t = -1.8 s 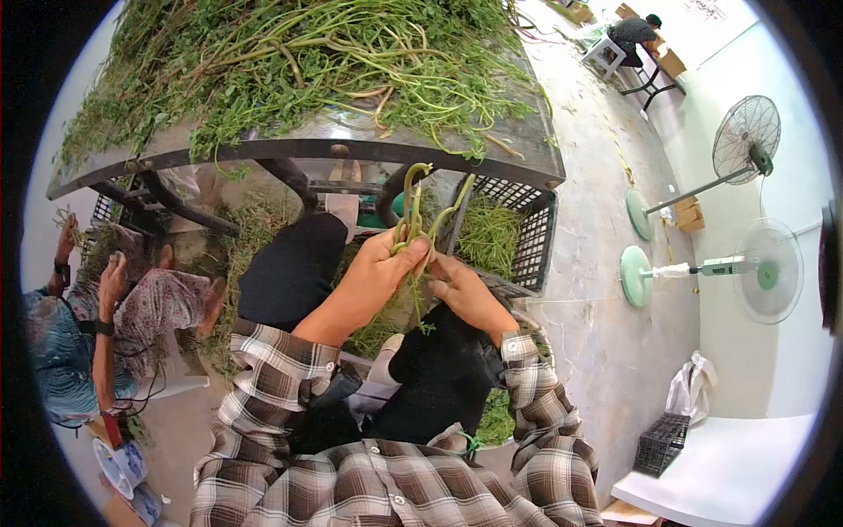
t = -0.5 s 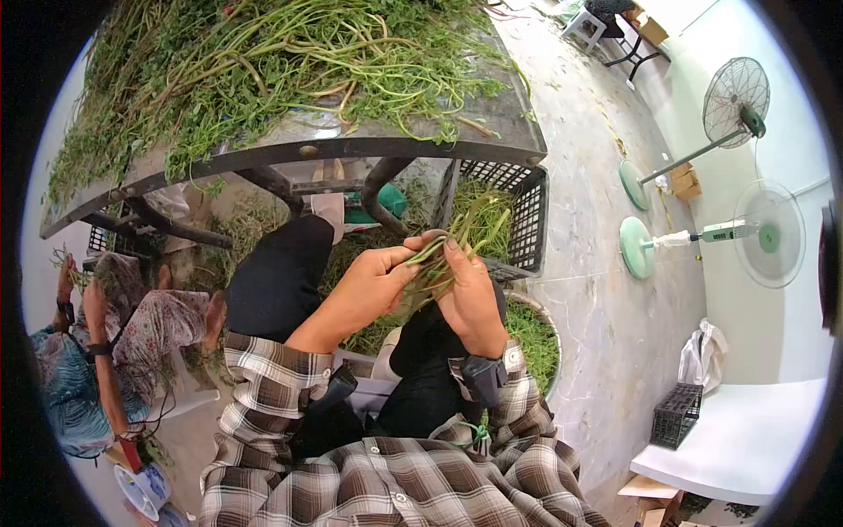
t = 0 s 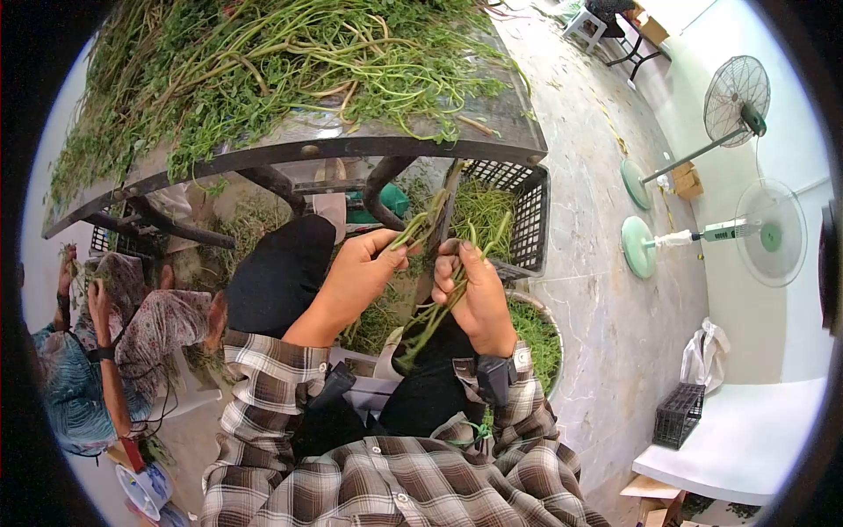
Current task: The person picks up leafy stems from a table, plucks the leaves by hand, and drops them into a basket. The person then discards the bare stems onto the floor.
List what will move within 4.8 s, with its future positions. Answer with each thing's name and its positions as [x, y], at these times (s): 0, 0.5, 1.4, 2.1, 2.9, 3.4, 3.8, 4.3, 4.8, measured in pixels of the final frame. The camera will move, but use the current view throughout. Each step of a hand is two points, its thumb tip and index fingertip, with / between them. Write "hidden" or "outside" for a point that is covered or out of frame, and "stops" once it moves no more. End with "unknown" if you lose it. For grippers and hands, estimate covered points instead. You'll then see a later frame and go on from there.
bunch of bare green stems: [450, 263] [441, 250] [450, 247] [473, 265] [438, 251] [441, 259] [438, 255] [430, 248] [440, 256]
left hand: [408, 248]/[418, 243] [418, 277]/[423, 269] [406, 253]/[414, 253] [367, 207]/[369, 233] [425, 256]/[428, 265] [428, 271]/[430, 262] [435, 281]/[439, 274] [423, 263]/[431, 258] [424, 279]/[413, 272]
right hand: [470, 244]/[446, 248] [436, 248]/[433, 248] [438, 255]/[440, 252] [477, 244]/[469, 257] [449, 238]/[437, 240] [463, 240]/[438, 231] [459, 239]/[430, 233] [452, 247]/[424, 234] [436, 252]/[424, 253]

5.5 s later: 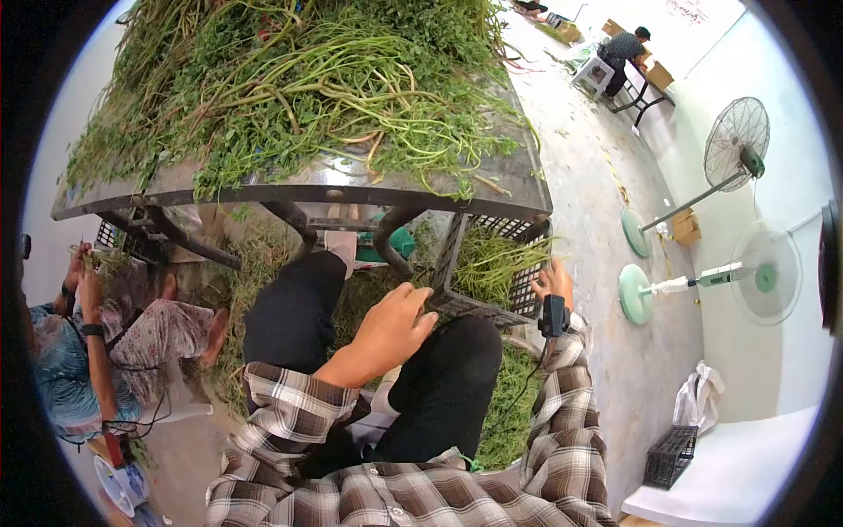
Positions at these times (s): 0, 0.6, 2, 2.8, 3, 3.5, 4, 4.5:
thin curved green stem: hidden [528, 133] [487, 199] [444, 219] [451, 274] [582, 289] hidden hidden
left hand: [431, 317]/[427, 294] [402, 117]/[420, 113] [409, 153]/[428, 148] [415, 159]/[423, 180] [319, 112]/[338, 130] [409, 206]/[398, 222] [409, 200]/[401, 198] [400, 190]/[384, 196]
right hand: [558, 257]/[549, 256] [543, 167]/[537, 163] [485, 145]/[481, 154] [443, 228]/[453, 236] [456, 283]/[463, 290] [591, 261]/[582, 265] [551, 175]/[546, 170] [420, 92]/[420, 86]

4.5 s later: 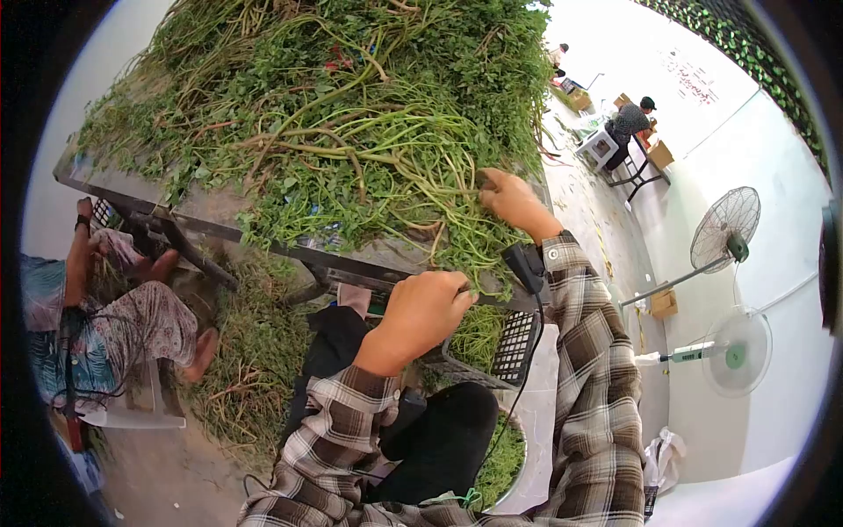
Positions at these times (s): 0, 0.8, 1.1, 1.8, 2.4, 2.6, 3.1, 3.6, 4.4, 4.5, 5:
long forked green stem: [472, 178] [559, 91] [612, 89] [646, 205] [450, 271] [460, 277] [477, 295] [468, 288] [474, 289] [472, 289] [488, 299]
small sprig of leaves: hidden hidden hidden hidden hidden hidden hidden hidden [571, 282] [587, 262] [601, 271]
left hand: [470, 296]/[452, 296] [461, 283]/[451, 277] [457, 278]/[449, 268] [500, 278]/[499, 286] [480, 258]/[492, 266] [489, 269]/[501, 275] [510, 299]/[520, 303] [500, 282]/[494, 296] [503, 285]/[507, 295] [500, 285]/[505, 296] [514, 308]/[515, 320]
right hand: [483, 189]/[481, 179] [673, 114]/[664, 113] [725, 153]/[714, 147] [663, 284]/[650, 285] [491, 405]/[490, 387] [545, 363]/[547, 342] [541, 325]/[546, 303] [528, 333]/[540, 326] [597, 303]/[586, 299] [603, 289]/[590, 279] [563, 285]/[557, 240]

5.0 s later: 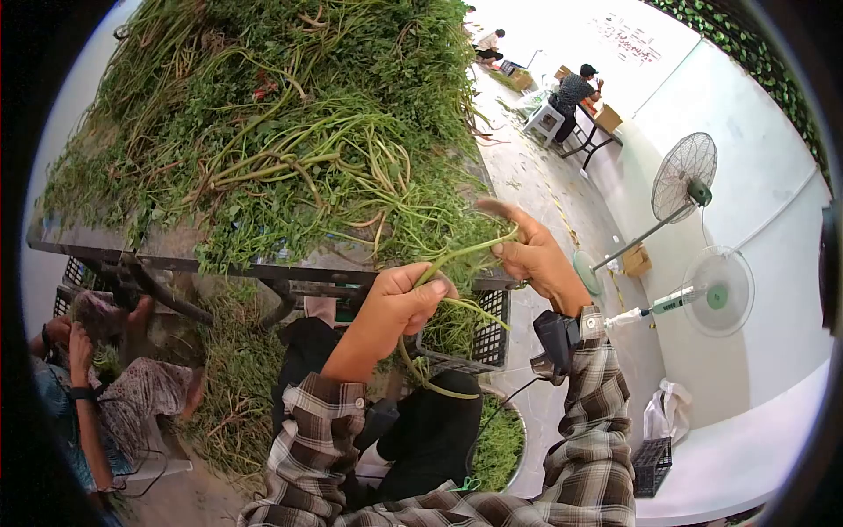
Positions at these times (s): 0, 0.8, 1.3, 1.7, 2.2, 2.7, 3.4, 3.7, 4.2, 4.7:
long forked green stem: [421, 279] [440, 287] [364, 265] [370, 268] [377, 272] [372, 269] [337, 262] [348, 264] [361, 265] [364, 266]
small sprig of leaves: [546, 236] [568, 244] [505, 299] [516, 361] hidden hidden hidden hidden hidden hidden
left hand: [445, 282]/[451, 294] [452, 285]/[454, 307] [360, 231]/[375, 253] unknown
right hand: [495, 252]/[484, 212] [579, 231]/[581, 237] [533, 284]/[530, 294] [535, 356]/[533, 363] [522, 373]/[519, 360] [422, 367]/[415, 341] [484, 400]/[487, 395] [485, 388]/[487, 360] [465, 349]/[470, 347] [478, 327]/[474, 326]

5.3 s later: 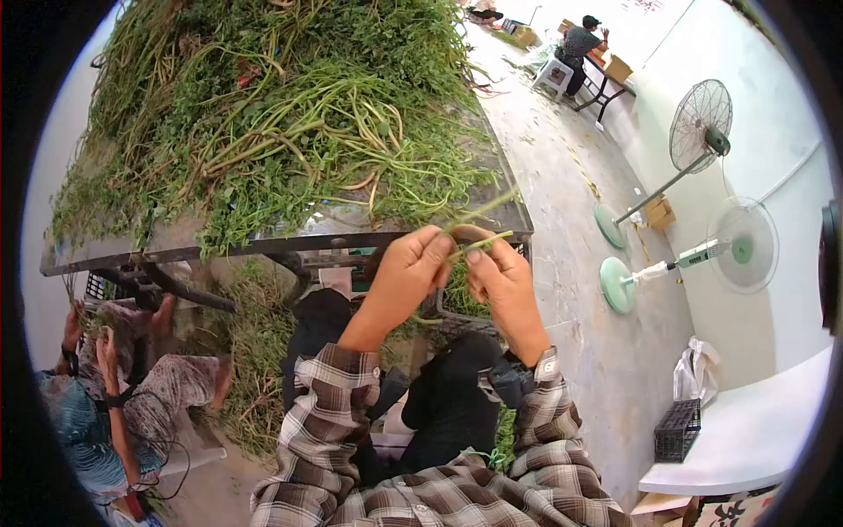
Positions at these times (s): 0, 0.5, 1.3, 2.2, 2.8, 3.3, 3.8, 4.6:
long forked green stem: [435, 250] [312, 202] [492, 277] hidden hidden hidden hidden hidden
branched leafy stem with pale root: hidden hidden hidden hidden [264, 61] [264, 61] [254, 60] [339, 54]
long curved leafy stem: hidden hidden hidden [259, 109] [259, 109] [259, 109] [259, 109] [311, 66]
left hand: [445, 233]/[451, 256] [320, 192]/[340, 201] [490, 287]/[473, 298] [460, 262]/[463, 252] [336, 193]/[353, 186] [268, 200]/[282, 189] [261, 202]/[277, 191] [290, 198]/[303, 186]
right hand: [471, 252]/[461, 236] [594, 265]/[579, 270] [553, 250]/[540, 252] [557, 257]/[554, 255] [392, 109]/[382, 111] [253, 151]/[257, 142] [269, 67]/[277, 75] [425, 122]/[415, 127]

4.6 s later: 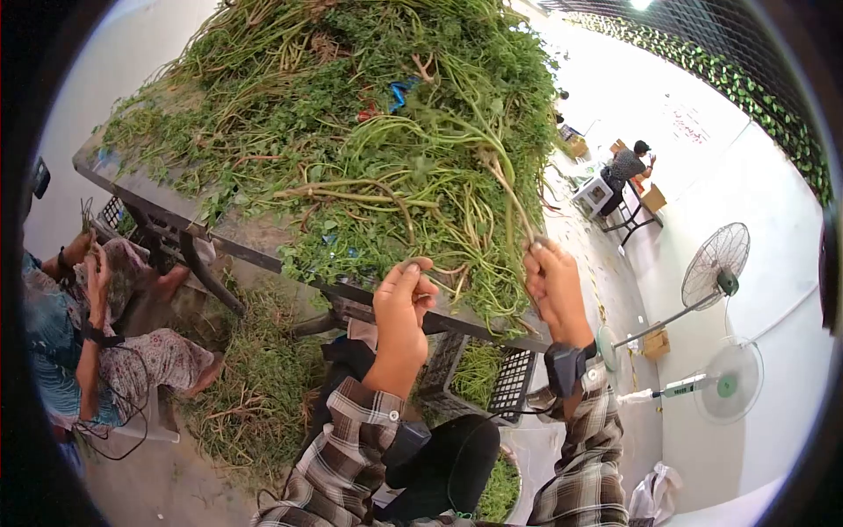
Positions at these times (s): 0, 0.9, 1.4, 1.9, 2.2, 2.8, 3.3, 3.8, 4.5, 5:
branched leafy stem with pale root: [485, 154] [459, 242] [464, 248] [464, 249] [473, 279] [473, 287] [471, 280] [463, 282] [481, 295] [470, 305]
long curved leafy stem: [435, 138] [436, 202] [441, 204] [559, 242] [504, 310] [505, 320] [518, 299] [648, 292] [514, 321] [497, 326]
left hand: [411, 266]/[425, 261] [470, 296]/[459, 280] [464, 295]/[453, 281] [481, 294]/[490, 284] [511, 314]/[525, 311] [522, 342]/[532, 338] [514, 335]/[522, 333] [504, 329]/[509, 335] [508, 318]/[510, 312] [514, 335]/[522, 325]
right hand: [536, 247]/[525, 247] [528, 282]/[515, 273] [444, 245]/[440, 235] [558, 342]/[561, 337] [497, 444]/[500, 438] [548, 377]/[550, 356] [533, 311]/[528, 316] [656, 309]/[646, 311] [549, 350]/[539, 349] [500, 365]/[489, 356]

